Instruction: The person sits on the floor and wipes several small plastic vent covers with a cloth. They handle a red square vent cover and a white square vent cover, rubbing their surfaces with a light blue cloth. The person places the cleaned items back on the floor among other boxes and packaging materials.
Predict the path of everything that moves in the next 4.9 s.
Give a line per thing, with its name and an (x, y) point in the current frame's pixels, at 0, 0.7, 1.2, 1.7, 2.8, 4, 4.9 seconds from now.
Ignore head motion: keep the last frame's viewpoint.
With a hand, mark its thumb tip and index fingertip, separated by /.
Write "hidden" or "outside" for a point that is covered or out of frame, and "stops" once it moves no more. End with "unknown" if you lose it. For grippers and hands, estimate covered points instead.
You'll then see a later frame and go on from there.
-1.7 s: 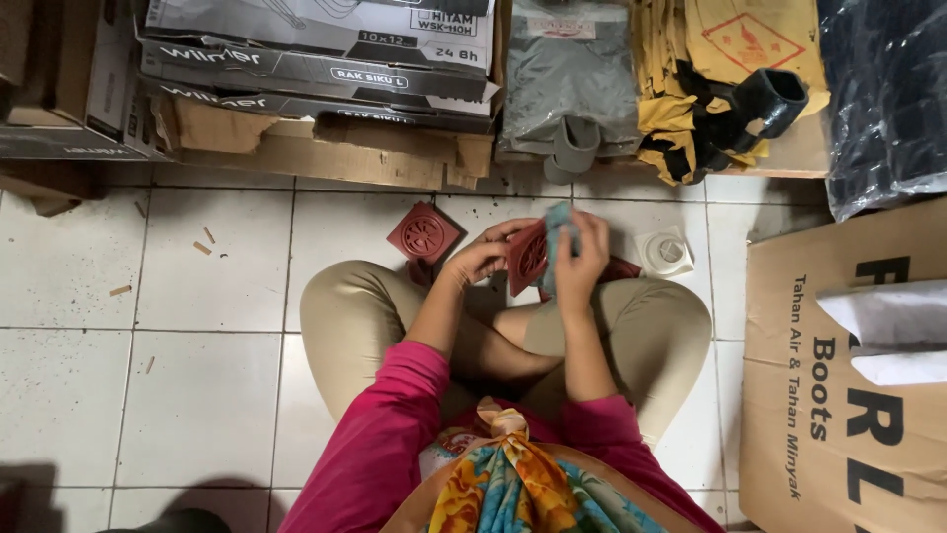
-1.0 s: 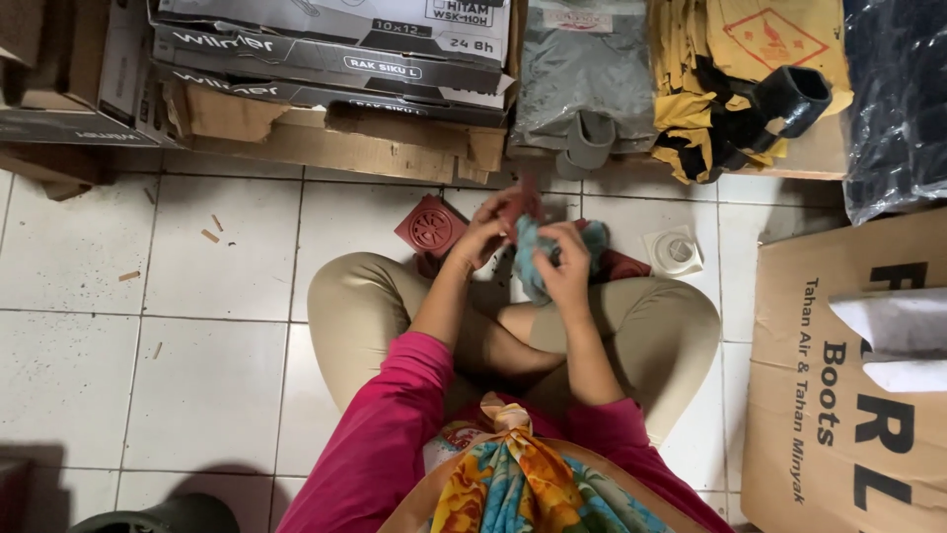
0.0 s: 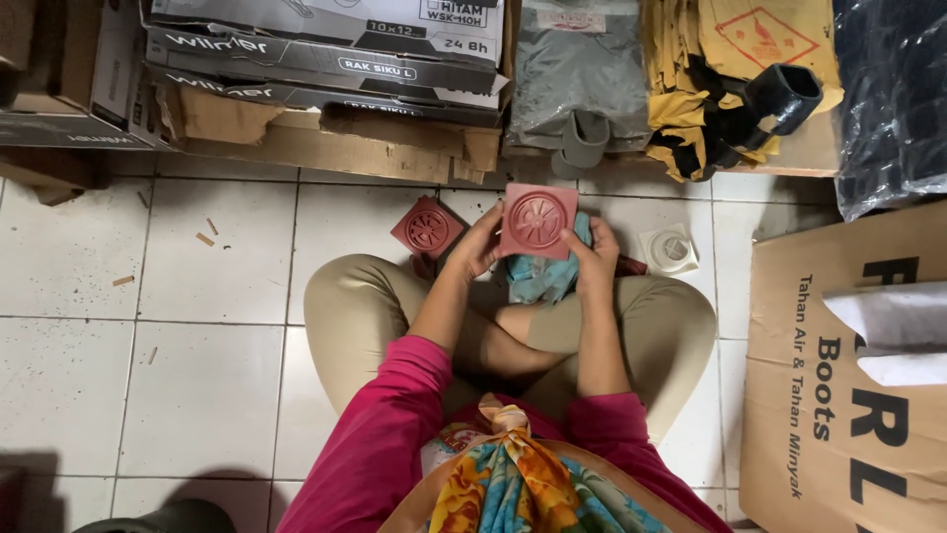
light blue cloth: (545, 268) (546, 262) (546, 263) (546, 268) (544, 257) (626, 243) (544, 251)
red square vent cover: (537, 221) (525, 231) (518, 243) (515, 230) (500, 223) (527, 229) (531, 211)
left hand: (509, 202)/(518, 198) (526, 221)/(534, 206) (517, 232)/(530, 222) (494, 200)/(526, 221) (490, 195)/(506, 212) (534, 233)/(538, 218) (522, 224)/(516, 215)
right hand: (561, 230)/(580, 222) (530, 250)/(527, 236) (557, 228)/(556, 220) (548, 240)/(548, 227) (526, 257)/(520, 247) (695, 220)/(725, 218) (569, 225)/(574, 210)

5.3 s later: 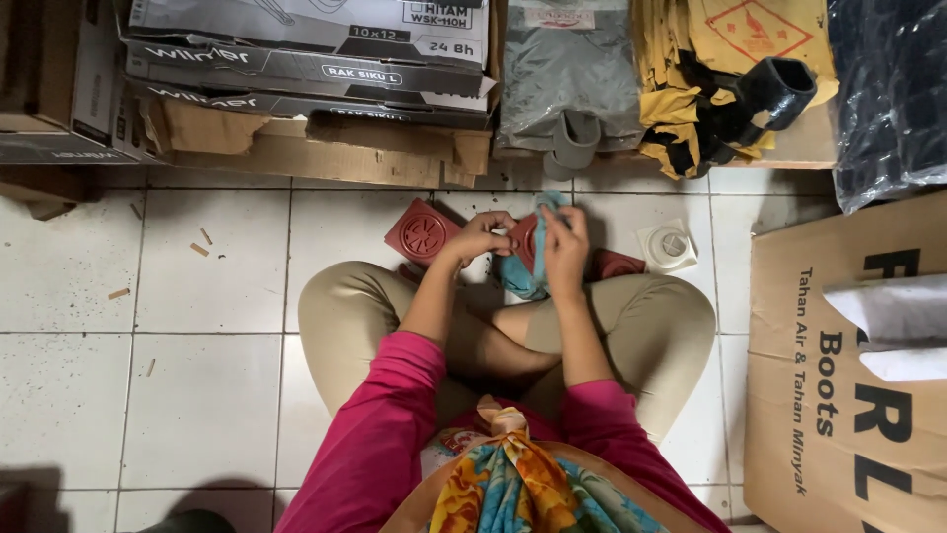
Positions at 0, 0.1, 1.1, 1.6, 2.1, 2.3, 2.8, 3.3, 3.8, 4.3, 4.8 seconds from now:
red square vent cover: (528, 241) (533, 244) (525, 214) (519, 207) (522, 222) (520, 229) (499, 223) (507, 250) (510, 240) (503, 251) (500, 248)
left hand: (514, 244)/(517, 232) (520, 248)/(518, 235) (527, 226)/(507, 197) (501, 187)/(487, 191) (506, 205)/(493, 205) (510, 199)/(492, 198) (469, 187)/(505, 200) (505, 194)/(517, 210) (501, 192)/(529, 205) (506, 200)/(526, 217) (513, 202)/(522, 219)
right hand: (552, 225)/(542, 209) (562, 222)/(554, 205) (555, 234)/(551, 216) (522, 249)/(512, 234) (546, 229)/(560, 215) (533, 238)/(546, 221) (516, 257)/(505, 253) (556, 242)/(540, 235) (562, 245)/(555, 234) (525, 243)/(520, 228) (524, 253)/(506, 251)

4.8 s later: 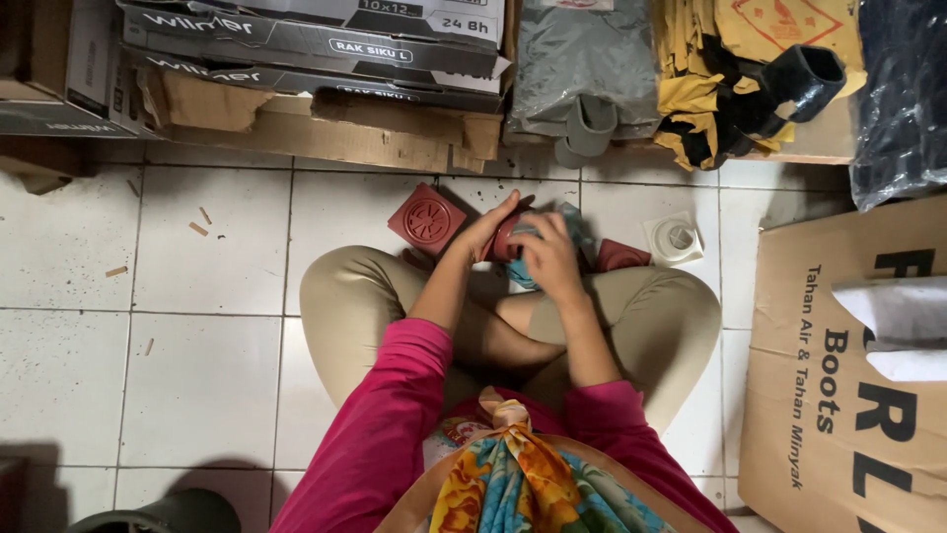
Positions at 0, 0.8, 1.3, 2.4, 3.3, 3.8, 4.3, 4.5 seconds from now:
left hand: (522, 188)/(530, 206) (520, 186)/(526, 199) (489, 176)/(519, 186) (506, 178)/(519, 181) (526, 196)/(537, 213) (525, 193)/(531, 212) (525, 192)/(531, 212) (501, 177)/(529, 189)
right hand: (532, 241)/(514, 239) (530, 239)/(517, 231) (540, 235)/(535, 225) (524, 234)/(523, 224) (537, 229)/(528, 221) (526, 235)/(515, 234) (545, 215)/(538, 207) (545, 223)/(541, 213)

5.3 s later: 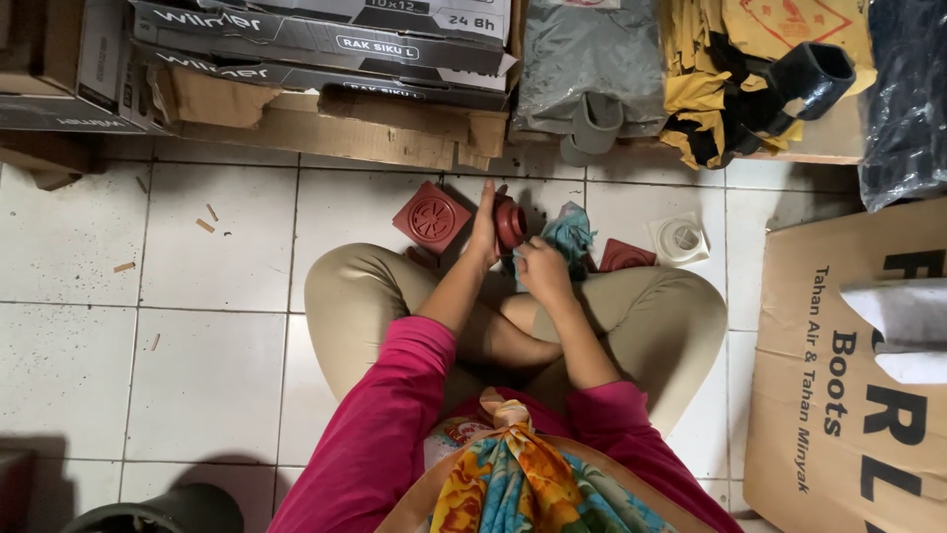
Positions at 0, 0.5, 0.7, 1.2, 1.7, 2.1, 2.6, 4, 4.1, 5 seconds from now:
light blue cloth: (559, 238) (549, 241) (544, 244) (546, 245) (545, 255) (552, 258) (549, 253) (550, 245) stops
red square vent cover: (506, 222) (519, 220) (527, 218) (522, 244) (526, 241) (525, 231) (518, 227) (514, 211) (507, 211) (504, 208)
left hand: (489, 181)/(505, 187) (523, 186)/(512, 182) (536, 196)/(531, 183) (533, 189)/(550, 215) (542, 206)/(552, 222) (529, 190)/(552, 204) (506, 184)/(529, 189) (501, 185)/(511, 186) (492, 183)/(504, 184) (478, 180)/(496, 180)
right hand: (518, 258)/(515, 250) (514, 250)/(516, 241) (517, 245)/(523, 234) (547, 227)/(533, 223) (552, 219)/(544, 213) (568, 218)/(557, 213) (548, 233)/(547, 222) (515, 246)/(519, 226) (513, 249)/(508, 239) (525, 248)/(513, 245)

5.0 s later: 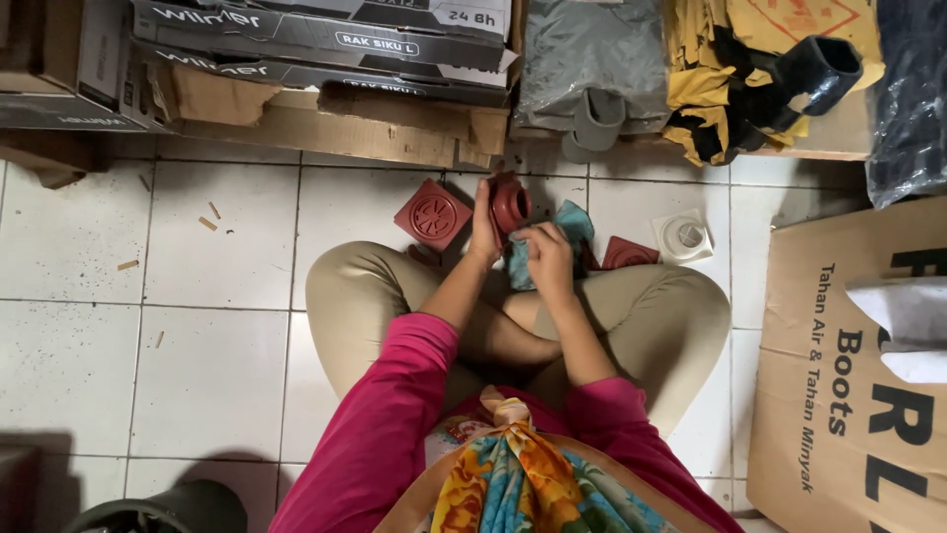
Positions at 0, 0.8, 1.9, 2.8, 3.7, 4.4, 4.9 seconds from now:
light blue cloth: (550, 240) (567, 239) (543, 228) (569, 252) (550, 253) (550, 257) (558, 241)
red square vent cover: (506, 204) (510, 198) (440, 218) stops
red square vent cover: (629, 255) (629, 255) (629, 255) (588, 190) (545, 222) (533, 218) (536, 201)
left hand: (480, 175)/(498, 176) (536, 210)/(510, 176) (620, 227)/(621, 224) (553, 181)/(557, 173) (532, 228)/(532, 217) (515, 207)/(522, 195) (511, 206)/(514, 189)
right hand: (527, 244)/(515, 240) (612, 210)/(620, 205) (526, 254)/(526, 240) (547, 246)/(548, 235) (565, 221)/(560, 214) (574, 222)/(563, 214) (533, 237)/(528, 228)

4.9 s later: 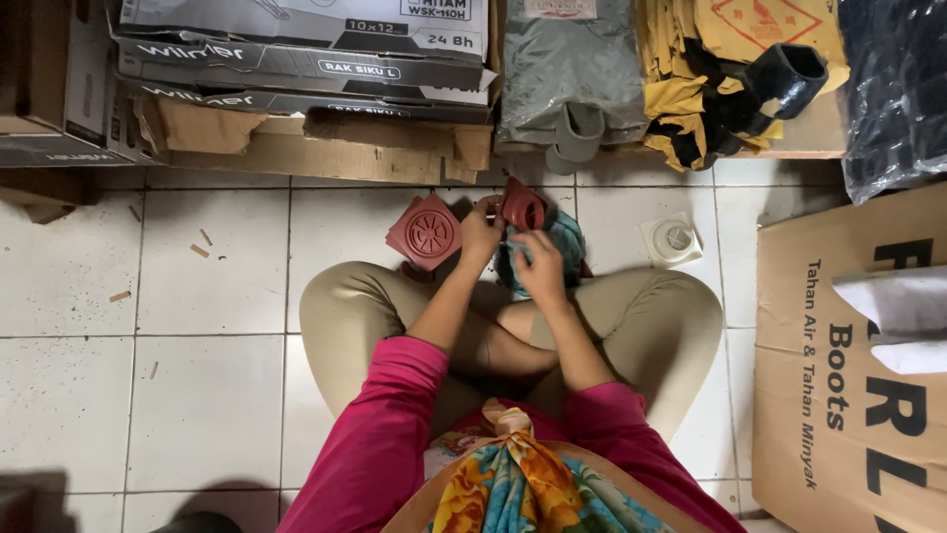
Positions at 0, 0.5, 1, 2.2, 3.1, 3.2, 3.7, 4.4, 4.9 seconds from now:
red square vent cover: (521, 209) (530, 224) (529, 228) (530, 224) (527, 213) (520, 210) (522, 208) stops
left hand: (497, 215)/(499, 198) (524, 234)/(534, 216) (522, 228)/(529, 215) (518, 220)/(523, 206) (512, 219)/(511, 215) (506, 214)/(504, 206) (513, 222)/(507, 205) (499, 206)/(491, 201) (504, 200)/(492, 197)
right hand: (519, 244)/(514, 236) (540, 229)/(542, 219) (557, 221)/(562, 219) (564, 222)/(568, 218) (555, 234)/(557, 228) (539, 241)/(540, 235) (532, 234)/(536, 221) (513, 249)/(510, 233) (526, 240)/(529, 239)

